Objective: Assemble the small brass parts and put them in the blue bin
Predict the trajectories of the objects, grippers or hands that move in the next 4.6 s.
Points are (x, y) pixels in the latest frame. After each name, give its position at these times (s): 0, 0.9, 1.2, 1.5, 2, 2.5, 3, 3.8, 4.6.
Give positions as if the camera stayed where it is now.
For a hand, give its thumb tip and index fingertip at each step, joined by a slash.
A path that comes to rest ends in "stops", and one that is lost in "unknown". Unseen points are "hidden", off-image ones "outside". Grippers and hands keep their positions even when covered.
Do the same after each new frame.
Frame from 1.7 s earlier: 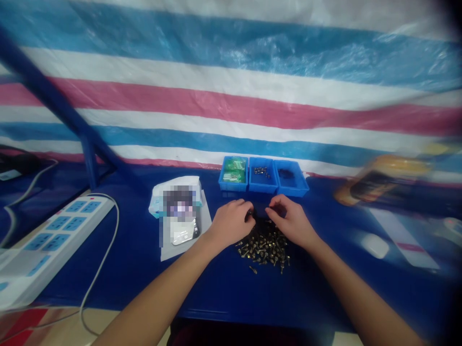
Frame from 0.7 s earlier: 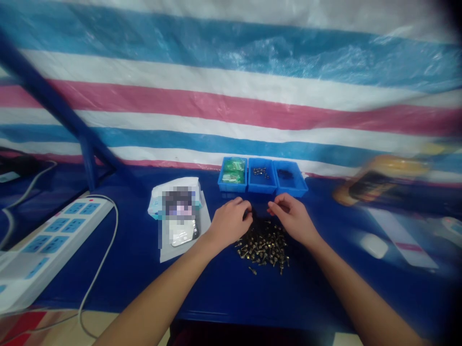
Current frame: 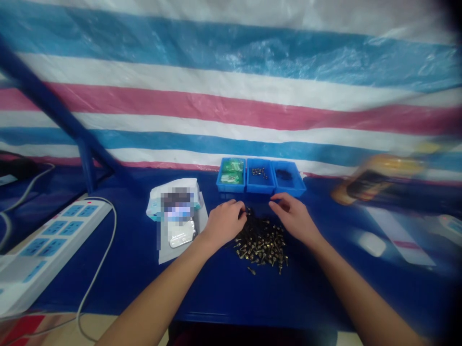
left hand: (244, 213)/(244, 214) (246, 213)/(247, 216) (247, 213)/(247, 216) (247, 213)/(247, 216) (247, 213)/(247, 215) (247, 213)/(247, 215) (251, 210)/(254, 206) (260, 212)/(261, 209) (260, 213)/(260, 214)
right hand: (272, 203)/(271, 201) (256, 213)/(253, 212) (260, 211)/(260, 210) (261, 212)/(262, 212) (262, 212)/(261, 213) (261, 212)/(260, 213) (262, 211)/(260, 210) (261, 209)/(258, 210) (263, 211)/(265, 212)

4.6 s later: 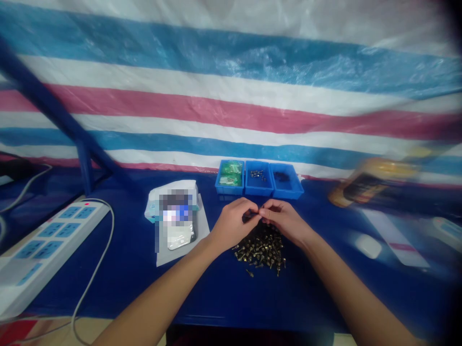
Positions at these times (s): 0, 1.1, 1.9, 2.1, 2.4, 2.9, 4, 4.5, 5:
left hand: (258, 214)/(258, 215) (254, 210)/(254, 211) (255, 211)/(255, 213) (255, 213)/(257, 215) (255, 214)/(256, 214) (254, 212)/(254, 213) (258, 210)/(255, 209) (252, 204)/(253, 206) (245, 211)/(251, 209)
right hand: (261, 212)/(263, 214) (272, 197)/(274, 203) (260, 210)/(257, 207) (260, 212)/(256, 211) (261, 214)/(252, 212) (267, 207)/(259, 202) (262, 209)/(259, 210) (282, 192)/(282, 193) (272, 220)/(265, 220)

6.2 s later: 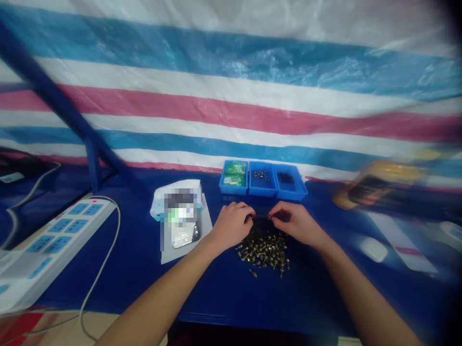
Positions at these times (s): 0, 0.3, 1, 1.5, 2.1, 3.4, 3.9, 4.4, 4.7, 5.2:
small brass part: (270, 218) (274, 216) (276, 214) (271, 211) (271, 213) (269, 211) (281, 200) (265, 210) (265, 209) (266, 214)
left hand: (251, 216)/(256, 217) (251, 216)/(255, 217) (254, 215)/(257, 217) (252, 214)/(256, 215) (249, 212)/(251, 214) (246, 204)/(253, 201) (249, 208)/(256, 206) (261, 214)/(265, 212) (264, 214)/(265, 212) (259, 207)/(261, 209)
right hand: (275, 220)/(270, 217) (276, 218)/(274, 215) (278, 216)/(278, 216) (273, 216)/(276, 214) (272, 216)/(275, 215) (271, 209)/(271, 210) (282, 196)/(282, 204) (270, 211)/(266, 207) (267, 212)/(264, 211) (269, 209)/(272, 223)

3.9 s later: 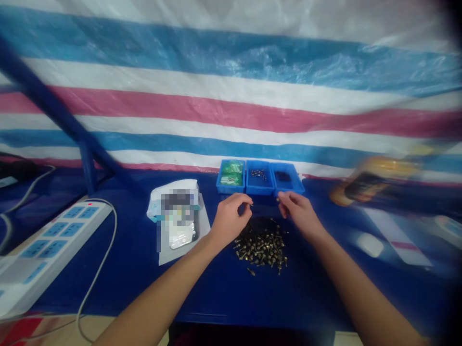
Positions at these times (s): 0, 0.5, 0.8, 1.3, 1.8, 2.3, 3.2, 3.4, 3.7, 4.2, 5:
small brass part: (278, 199) (262, 209) (262, 208) (263, 213) hidden hidden hidden hidden hidden hidden hidden
small brass part: hidden hidden hidden hidden hidden hidden hidden hidden (265, 212) (266, 203) (268, 204)
left hand: (246, 207)/(254, 205) (258, 213)/(263, 211) (261, 212)/(263, 211) (257, 206)/(258, 207) (249, 214)/(251, 211) (247, 216)/(251, 217) stops
right hand: (279, 195)/(279, 203) (267, 210)/(263, 206) (264, 211)/(261, 210) (266, 207)/(270, 221) (263, 218)/(261, 212) (266, 219)/(258, 219) (265, 218)/(262, 219) (265, 217)/(263, 218) (267, 216)/(266, 215) (269, 207)/(266, 204) (269, 205)/(276, 216)

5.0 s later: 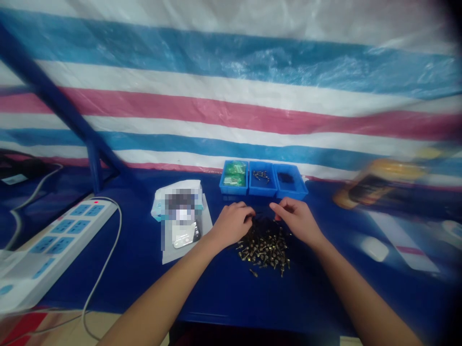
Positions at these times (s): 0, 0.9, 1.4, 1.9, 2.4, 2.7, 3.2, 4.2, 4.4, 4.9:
small brass part: (271, 205) (286, 194) (278, 197) (265, 208) (264, 210) (264, 211) (264, 212) hidden hidden hidden
left hand: (250, 217)/(255, 217) (248, 216)/(254, 214) (248, 217)/(256, 212) (254, 212)/(265, 201) (259, 216)/(273, 207) (260, 214)/(265, 214) (262, 215)/(265, 214) (253, 215)/(257, 211) (254, 217)/(257, 213) (255, 216)/(259, 216)
right hand: (272, 206)/(279, 217) (288, 192)/(289, 203) (278, 198)/(279, 201) (268, 210)/(265, 212) (265, 214)/(264, 223) (267, 213)/(263, 215) (266, 213)/(266, 216) (263, 214)/(258, 211) (262, 214)/(259, 214) (264, 211)/(262, 214)

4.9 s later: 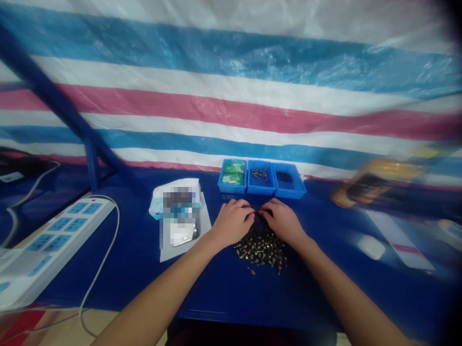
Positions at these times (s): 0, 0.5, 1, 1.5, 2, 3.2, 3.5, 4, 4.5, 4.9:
right hand: (262, 211)/(260, 213) (265, 212)/(263, 215) (262, 209)/(260, 208) (263, 209)/(261, 208) (284, 192)/(292, 182) (275, 213)/(269, 212) (272, 223)/(264, 217) (264, 217)/(260, 218) (267, 221)/(260, 218) (263, 221)/(258, 220)

